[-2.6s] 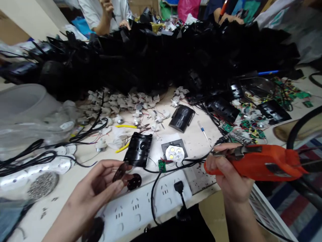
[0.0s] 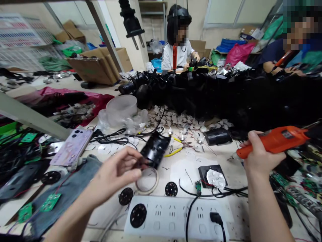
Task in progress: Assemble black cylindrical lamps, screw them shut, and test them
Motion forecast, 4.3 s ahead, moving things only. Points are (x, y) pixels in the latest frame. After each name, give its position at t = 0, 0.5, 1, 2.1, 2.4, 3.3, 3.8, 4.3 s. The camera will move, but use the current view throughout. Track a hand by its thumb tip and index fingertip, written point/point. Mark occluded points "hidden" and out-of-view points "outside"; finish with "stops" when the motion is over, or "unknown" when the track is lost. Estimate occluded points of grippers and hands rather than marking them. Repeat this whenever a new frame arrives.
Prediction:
orange electric screwdriver: (273, 142) (257, 132) (171, 121) (258, 185) (315, 226) hidden hidden outside
black curved lamp shell: (155, 149) (179, 167) (182, 168) stops
black round end cap: (141, 163) (169, 183) (152, 155) (165, 166) (176, 169) (186, 171) (188, 170) (190, 165)
left hand: (146, 173)/(142, 162) (173, 194)/(168, 181) (157, 159)/(152, 151) (169, 171)/(165, 164) (176, 174)/(174, 171) (189, 177)/(186, 170) (191, 176)/(188, 170) (200, 171)/(189, 162)
right hand: (250, 133)/(256, 136) (231, 124)/(235, 125) (156, 116)/(160, 119) (211, 166)/(211, 161) (246, 189)/(241, 181) (293, 233)/(284, 215) (271, 215)/(269, 202) unknown

